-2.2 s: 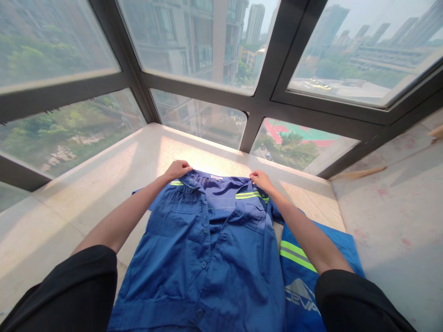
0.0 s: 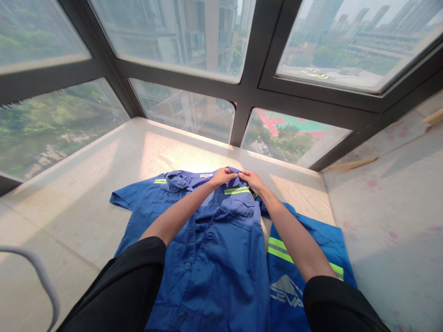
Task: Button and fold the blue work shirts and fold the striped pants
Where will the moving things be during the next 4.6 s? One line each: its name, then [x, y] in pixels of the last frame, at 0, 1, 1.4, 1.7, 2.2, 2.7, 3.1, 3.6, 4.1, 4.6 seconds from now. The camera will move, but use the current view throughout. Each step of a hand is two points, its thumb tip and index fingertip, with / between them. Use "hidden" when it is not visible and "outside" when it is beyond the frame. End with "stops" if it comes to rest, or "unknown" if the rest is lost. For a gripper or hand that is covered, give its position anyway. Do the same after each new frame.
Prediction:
blue button-up work shirt: [201, 235] [198, 238] [193, 244] [193, 242] [193, 246] [189, 258] [191, 258] [194, 252] stops
left hand: [237, 174]/[232, 178] [182, 216]/[184, 213] [185, 269]/[188, 260] [188, 287]/[192, 276] [184, 322]/[190, 289] outside outside [190, 291]/[191, 275] [189, 281]/[192, 280] [193, 281]/[196, 277]
right hand: [238, 173]/[237, 176] [228, 193]/[226, 185] [216, 242]/[208, 228] [207, 287]/[198, 271] outside/[200, 313] outside outside [207, 282]/[193, 269] [205, 280]/[195, 277] [206, 281]/[197, 278]

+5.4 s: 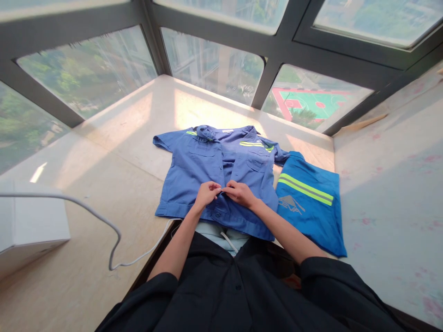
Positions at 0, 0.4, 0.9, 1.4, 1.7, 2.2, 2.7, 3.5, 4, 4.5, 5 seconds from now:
left hand: [223, 189]/[221, 189] [224, 190]/[222, 190] [226, 196]/[224, 189] [220, 193]/[224, 189] [220, 192]/[224, 190] [219, 193]/[225, 191] [221, 192]/[223, 188] [220, 192]/[222, 189] [218, 200]/[223, 189] [203, 203]/[197, 190] [195, 203]/[186, 192]
right hand: [226, 191]/[222, 191] [229, 192]/[221, 187] [228, 192]/[221, 188] [226, 191]/[221, 190] [226, 190]/[222, 191] [228, 190]/[223, 192] [226, 189]/[223, 184] [226, 192]/[224, 193] [235, 202]/[234, 189] [235, 205]/[233, 193] [235, 205]/[234, 194]

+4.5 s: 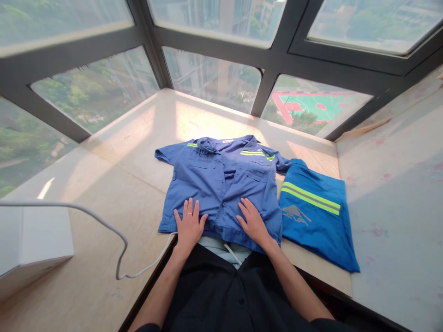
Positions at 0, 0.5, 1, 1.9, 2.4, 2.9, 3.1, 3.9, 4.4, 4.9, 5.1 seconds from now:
left hand: [205, 214]/[199, 201] [197, 214]/[188, 203] [222, 180]/[223, 175] [226, 182]/[229, 180] [226, 182]/[227, 179] [227, 181]/[229, 181] [228, 187]/[229, 180] [224, 185]/[230, 181] [227, 185]/[229, 181] [224, 183]/[228, 180] [223, 182]/[227, 180]
right hand: [238, 215]/[236, 203] [238, 216]/[236, 204] [236, 188]/[231, 177] [233, 182]/[226, 180] [230, 183]/[228, 185] [230, 184]/[229, 186] [231, 184]/[229, 186] [231, 181]/[228, 182] [230, 181]/[227, 181] stops

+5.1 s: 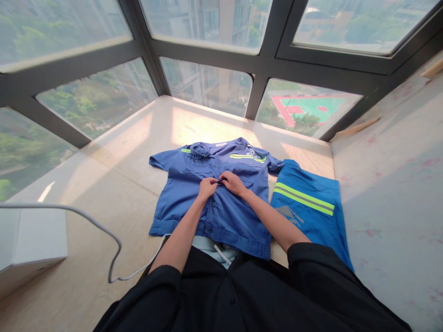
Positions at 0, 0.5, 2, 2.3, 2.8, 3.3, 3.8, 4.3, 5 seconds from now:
left hand: [216, 185]/[220, 182] [216, 184]/[218, 182] [218, 180]/[217, 183] [217, 181]/[217, 184] [220, 194]/[220, 184] [218, 193]/[212, 181] [199, 147]/[191, 140] [201, 126]/[199, 126] [219, 163]/[218, 158]
right hand: [222, 181]/[219, 181] [223, 182]/[222, 178] [219, 187]/[219, 190] [221, 184]/[220, 188] [225, 194]/[223, 186] [225, 205]/[225, 192] [229, 204]/[226, 194] stops

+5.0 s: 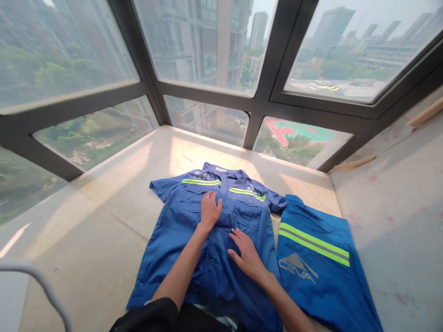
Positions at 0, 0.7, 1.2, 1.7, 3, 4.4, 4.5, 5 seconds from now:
left hand: [219, 199]/[217, 192] [215, 225]/[218, 226] [215, 222]/[214, 214] [219, 216]/[216, 212] [215, 200]/[217, 199] [215, 205]/[218, 206] stops
right hand: [231, 248]/[228, 234] [247, 218]/[244, 206] [234, 200]/[224, 193] [231, 201]/[224, 202] [227, 193]/[225, 194] [220, 205]/[218, 206] stops

